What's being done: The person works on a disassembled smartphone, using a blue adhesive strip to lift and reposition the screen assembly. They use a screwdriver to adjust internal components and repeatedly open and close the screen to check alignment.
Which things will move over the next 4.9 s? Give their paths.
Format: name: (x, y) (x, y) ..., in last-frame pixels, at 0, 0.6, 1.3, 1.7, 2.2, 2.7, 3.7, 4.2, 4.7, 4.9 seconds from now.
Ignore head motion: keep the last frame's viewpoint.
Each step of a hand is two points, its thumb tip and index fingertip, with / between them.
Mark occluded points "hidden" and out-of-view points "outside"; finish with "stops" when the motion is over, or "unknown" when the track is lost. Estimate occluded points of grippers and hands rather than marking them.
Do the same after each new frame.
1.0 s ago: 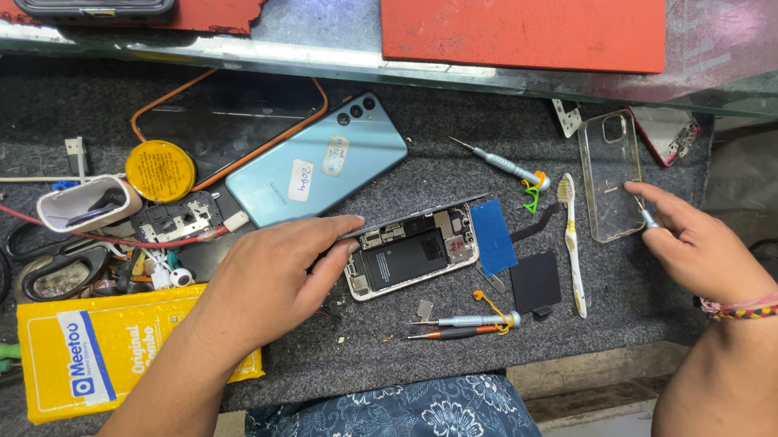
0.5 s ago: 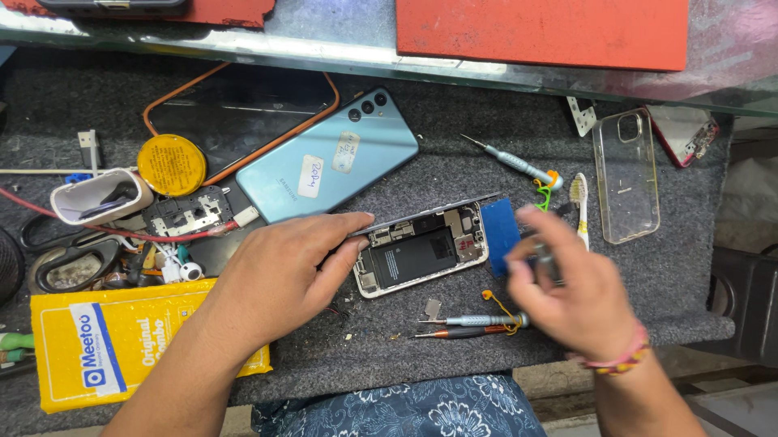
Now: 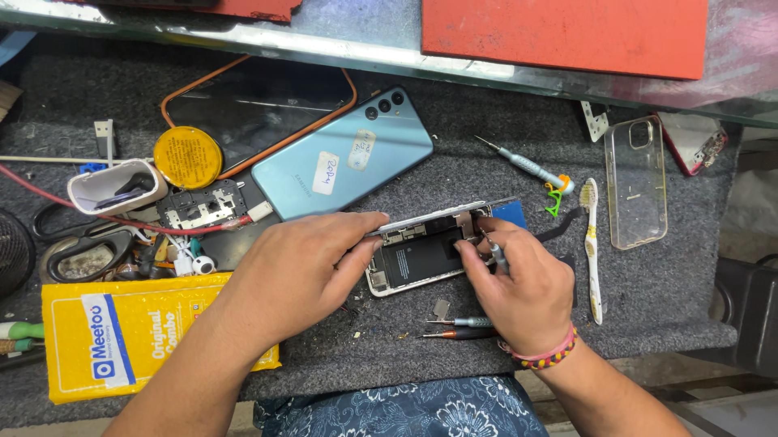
black smartphone screen assembly: (438, 215) (439, 217) (440, 217) (440, 217) (440, 217) (442, 216) (440, 216) (438, 216) (440, 225) (440, 234)
light blue precision screwdriver: (497, 254) (513, 250) (513, 244) (517, 245) (539, 270) (602, 275) (423, 331) stops
small metal shield plate: (464, 223) (463, 224) (459, 224) (456, 228) (480, 250) (558, 255) (552, 252) stops
left hand: (372, 249)/(380, 220) (371, 249)/(379, 220) (371, 249)/(381, 220) (372, 250)/(382, 221) (371, 249)/(381, 220) (375, 247)/(383, 221) (371, 248)/(381, 221) (370, 250)/(379, 219) (371, 267)/(381, 224) (369, 274)/(385, 225)
right hand: (463, 245)/(489, 243) (467, 240)/(490, 240) (468, 238)/(489, 234) (469, 240)/(498, 236) (491, 262)/(527, 255) (566, 263)/(592, 258) (429, 343)/(423, 317) (449, 288)/(432, 242) (432, 301)/(427, 251) (434, 300)/(427, 269)

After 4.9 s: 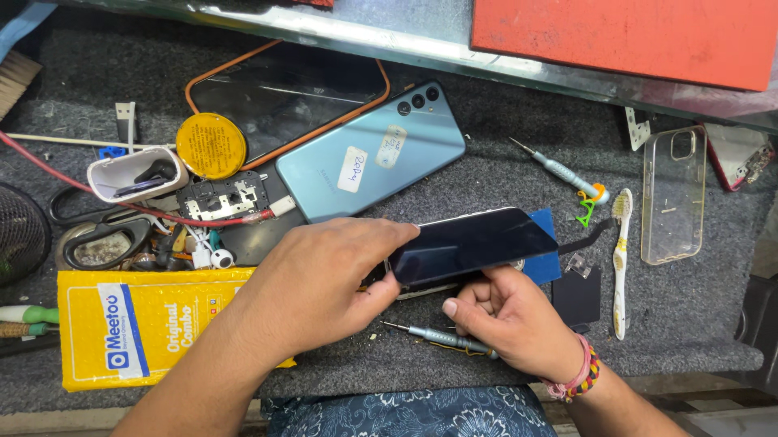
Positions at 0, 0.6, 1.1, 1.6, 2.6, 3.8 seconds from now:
black smartphone screen assembly: (469, 245) (476, 240) (470, 228) stops
left hand: (392, 282)/(410, 231) (395, 278)/(412, 231) (395, 262)/(407, 218) (393, 258)/(403, 219) (391, 259)/(400, 221) (390, 253)/(399, 220)
right hand: (451, 309)/(444, 274) (458, 307)/(450, 262) (463, 293)/(447, 245) (481, 283)/(464, 242) (445, 300)/(440, 249) (449, 256)/(440, 238)

